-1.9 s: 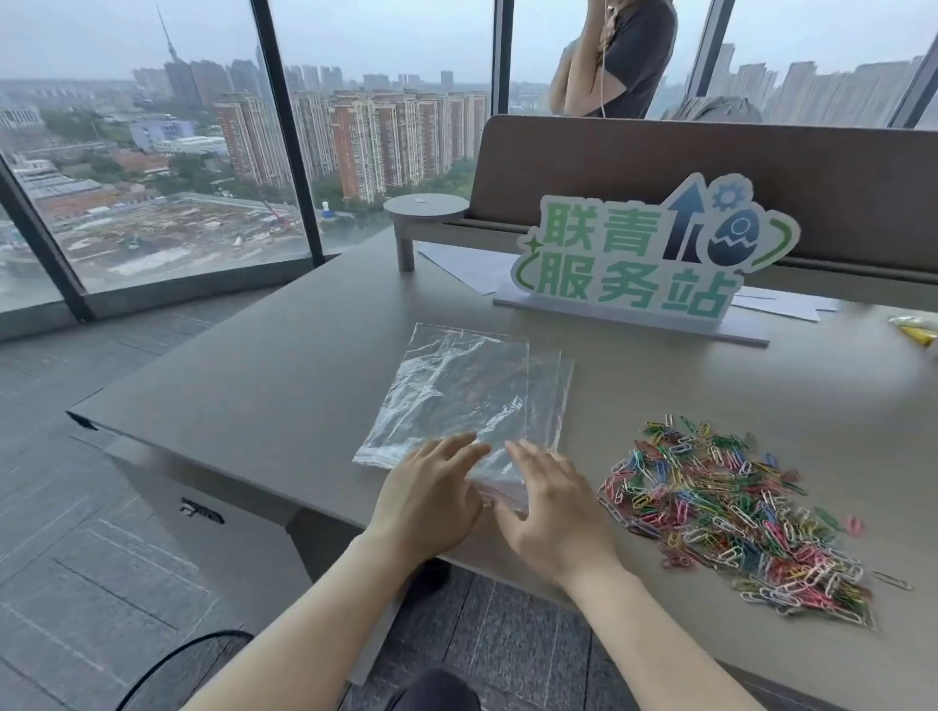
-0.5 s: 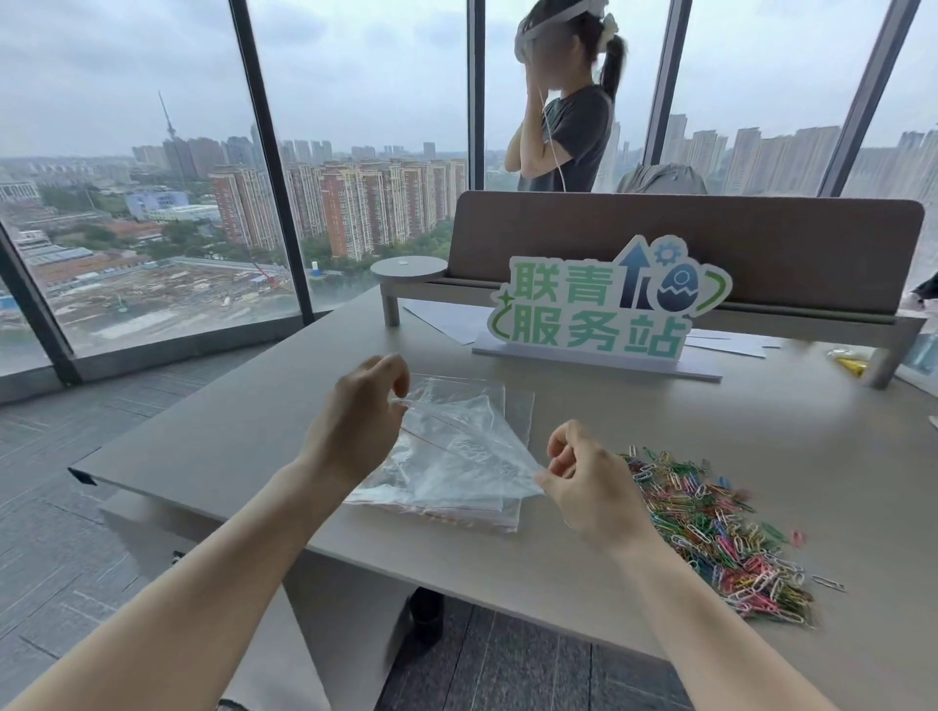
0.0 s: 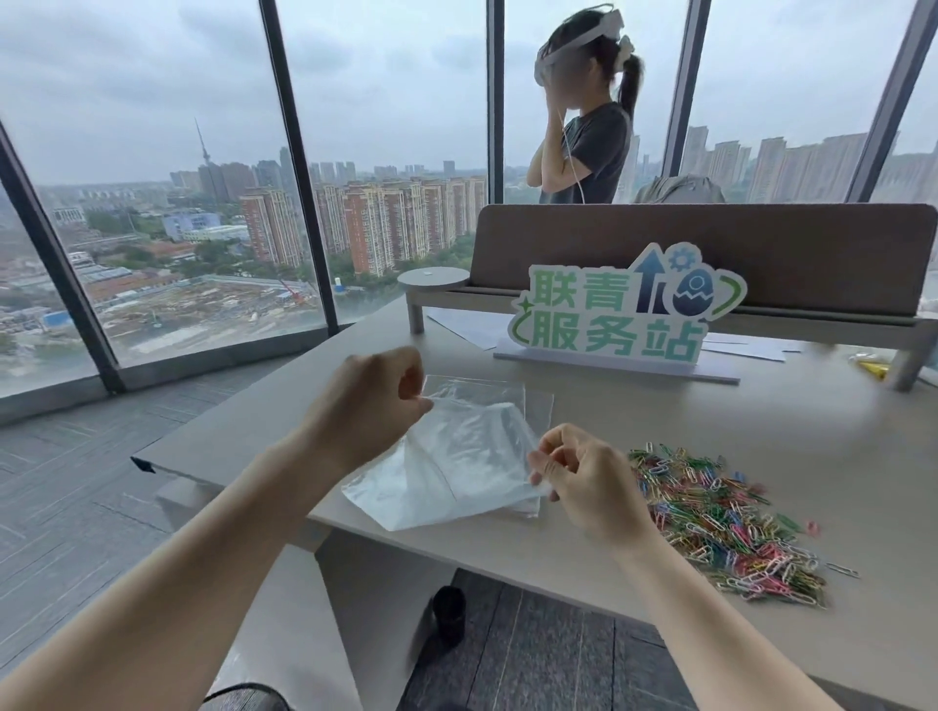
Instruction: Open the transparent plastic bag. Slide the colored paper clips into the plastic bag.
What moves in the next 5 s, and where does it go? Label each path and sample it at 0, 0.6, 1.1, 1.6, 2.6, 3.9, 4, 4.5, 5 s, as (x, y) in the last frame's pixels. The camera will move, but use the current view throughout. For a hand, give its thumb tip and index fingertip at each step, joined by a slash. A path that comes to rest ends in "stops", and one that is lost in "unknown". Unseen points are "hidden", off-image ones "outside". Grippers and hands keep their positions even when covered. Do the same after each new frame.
transparent zip plastic bag: (447, 466) (409, 590) outside outside outside outside outside outside outside
pile of colored paper clips: (715, 520) (715, 520) (715, 520) (715, 520) (695, 517) (693, 523) stops
left hand: (427, 403)/(410, 397) (431, 494)/(438, 500) (441, 568)/(475, 590) (476, 616)/(518, 606) (607, 660)/(634, 667) (619, 679)/(620, 663) (619, 675)/(612, 647) (609, 678)/(604, 626) (593, 681)/(584, 610)
right hand: (527, 452)/(536, 463) (517, 523)/(512, 540) (528, 579)/(531, 598) (600, 571)/(594, 594) (733, 585)/(743, 543) (662, 591)/(670, 545) (655, 595)/(661, 548) (666, 602)/(668, 548) (628, 631)/(625, 573)

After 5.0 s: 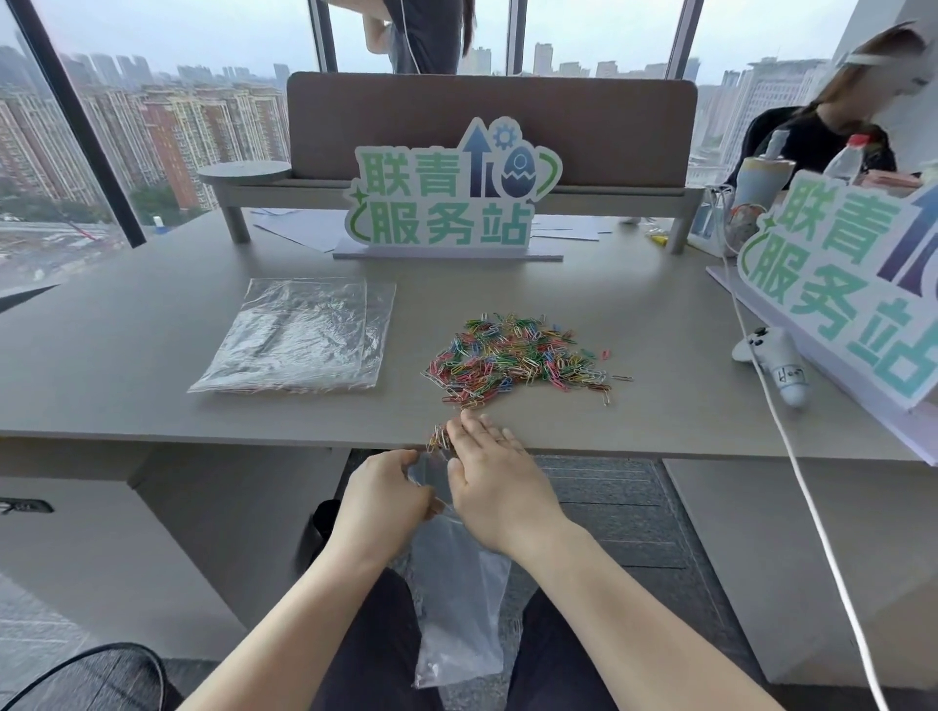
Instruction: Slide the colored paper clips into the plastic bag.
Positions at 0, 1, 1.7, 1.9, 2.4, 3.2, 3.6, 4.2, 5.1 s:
transparent zip plastic bag: (459, 586) (457, 558) (444, 573) (439, 578) (439, 547) (425, 543) (425, 548) (417, 569) (420, 540)
left hand: (428, 501)/(421, 451) (422, 502)/(411, 449) (405, 505)/(402, 449) (407, 503)/(403, 446) (399, 511)/(400, 449) (392, 504)/(389, 447) (387, 503)/(384, 449) (382, 497)/(390, 455) (377, 504)/(379, 448)
right hand: (453, 452)/(453, 410) (462, 410)/(456, 378) (430, 442)/(421, 405) (422, 459)/(409, 421) (465, 390)/(462, 356) (430, 398)/(430, 363) (399, 418)/(397, 386) (379, 461)/(372, 429) (448, 378)/(460, 349)

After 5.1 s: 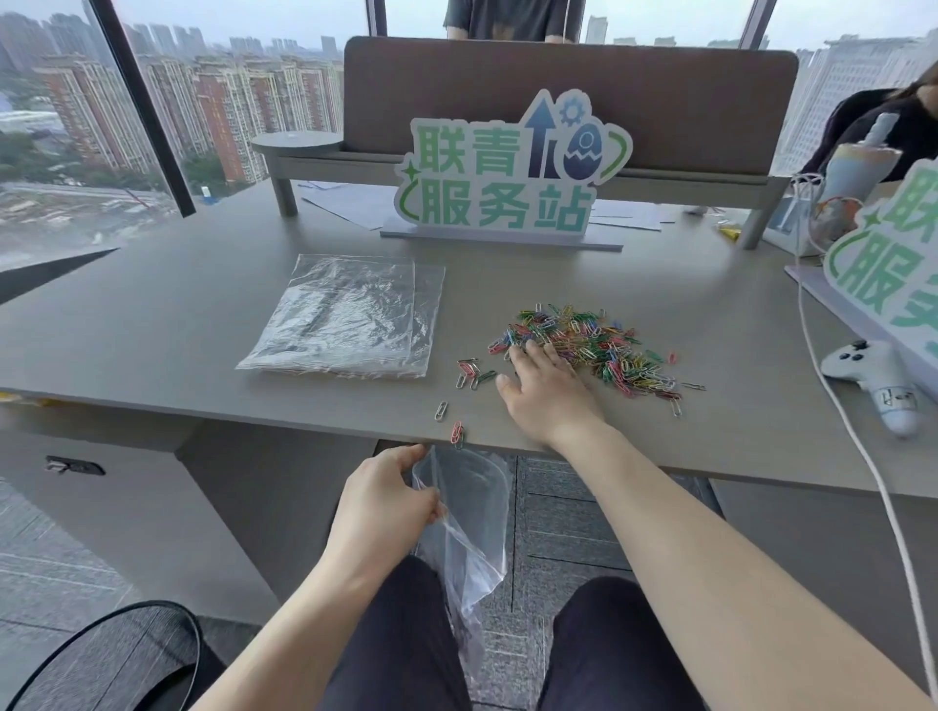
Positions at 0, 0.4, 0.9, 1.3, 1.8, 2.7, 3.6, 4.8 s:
transparent zip plastic bag: (467, 545) (465, 543) (460, 541) (457, 541) (455, 545) (450, 548) (440, 550) (515, 549)
left hand: (425, 503)/(427, 443) (429, 505)/(429, 443) (423, 502)/(419, 439) (422, 500)/(416, 441) (421, 496)/(412, 439) (408, 496)/(404, 438) (402, 498)/(403, 436) (484, 508)/(483, 447)
right hand: (502, 373)/(515, 342) (483, 366)/(502, 335) (446, 375)/(451, 342) (426, 392)/(426, 361) (458, 390)/(454, 359) (433, 411)/(429, 376) (424, 453)/(394, 427) (582, 386)/(605, 354)

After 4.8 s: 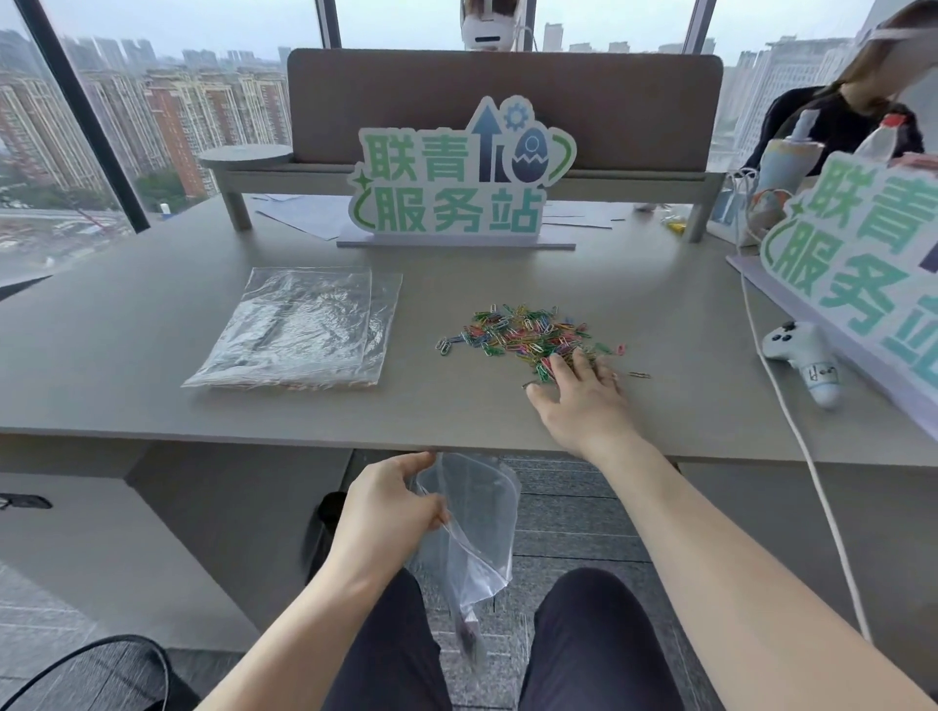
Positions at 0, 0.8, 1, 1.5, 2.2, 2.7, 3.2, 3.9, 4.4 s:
transparent zip plastic bag: (472, 545) (480, 549) (480, 551) (480, 551) (471, 579) (478, 555) (474, 552) (468, 569) (475, 551)
left hand: (439, 507)/(438, 448) (452, 509)/(451, 451) (453, 509)/(450, 450) (452, 512)/(449, 453) (459, 510)/(453, 452) (449, 513)/(449, 453) stops
right hand: (533, 382)/(555, 349) (513, 402)/(530, 365) (495, 412)/(511, 372) (483, 407)/(493, 368) (457, 445)/(465, 402) (499, 399)/(497, 361) (462, 408)/(454, 380) (479, 464)/(446, 414) (573, 378)/(594, 343)

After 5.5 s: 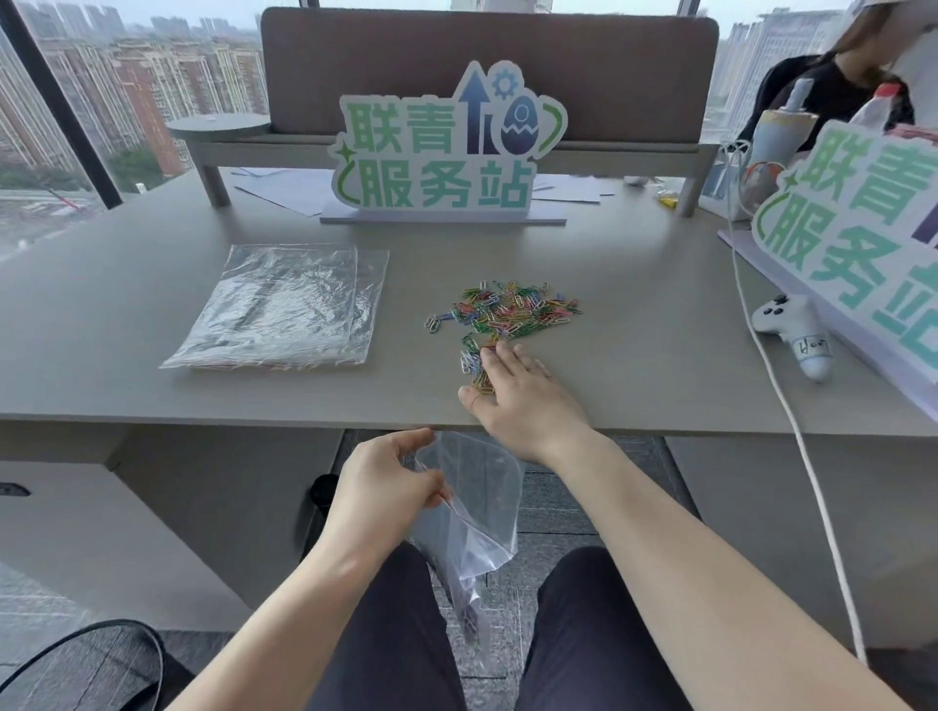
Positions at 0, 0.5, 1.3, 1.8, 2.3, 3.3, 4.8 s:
transparent zip plastic bag: (472, 525) (471, 527) (456, 557) (462, 529) (460, 521) (446, 527) (433, 533)
left hand: (440, 485)/(436, 429) (439, 483)/(437, 429) (432, 481)/(431, 428) (430, 484)/(428, 431) (419, 481)/(421, 431) (408, 483)/(411, 432) (390, 480)/(387, 430)
right hand: (466, 384)/(487, 343) (466, 389)/(481, 348) (446, 443)/(436, 406) (501, 369)/(515, 332) (449, 352)/(466, 321) (409, 385)/(407, 359) (438, 420)/(402, 397)

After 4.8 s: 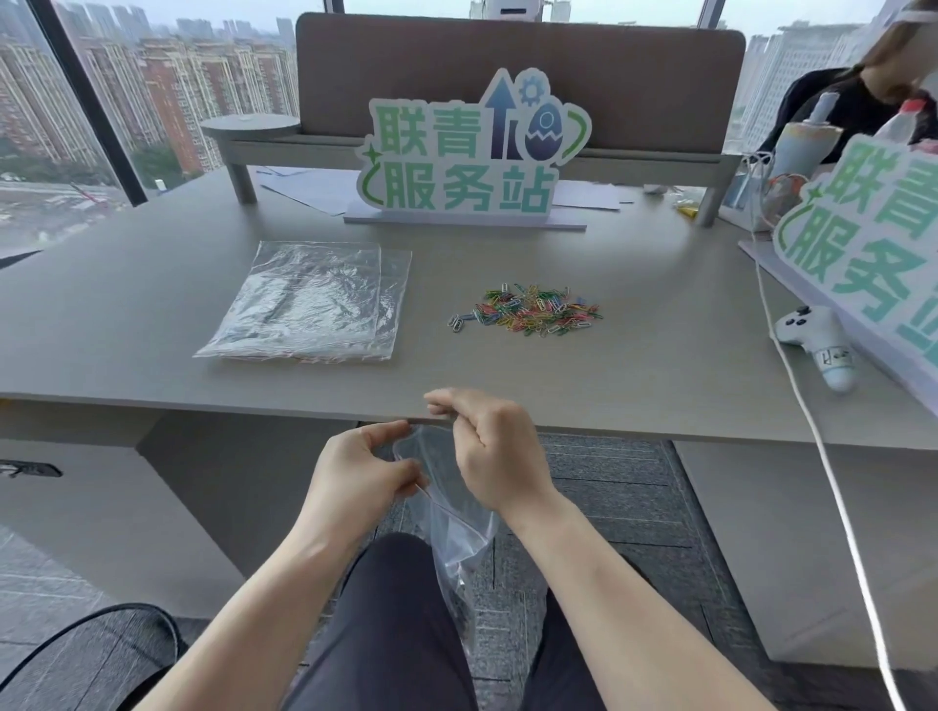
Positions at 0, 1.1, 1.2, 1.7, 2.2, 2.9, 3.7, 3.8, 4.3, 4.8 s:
transparent zip plastic bag: (456, 528) (450, 510) (449, 508) (442, 503) (445, 508) (460, 517) (453, 540) (454, 537) (454, 518) (451, 522)
pile of colored paper clips: (528, 311) (524, 307) (523, 307) (526, 306) (534, 304) (451, 380) (441, 385) (440, 386) (431, 397) (418, 413)
right hand: (465, 416)/(429, 393) (468, 347)/(482, 314) (462, 360)/(472, 324) (437, 330)/(450, 298) (421, 359)/(428, 331) (477, 378)/(463, 347) (450, 429)/(439, 392) (460, 419)/(445, 384) (422, 372)/(417, 345) (428, 412)/(401, 392)

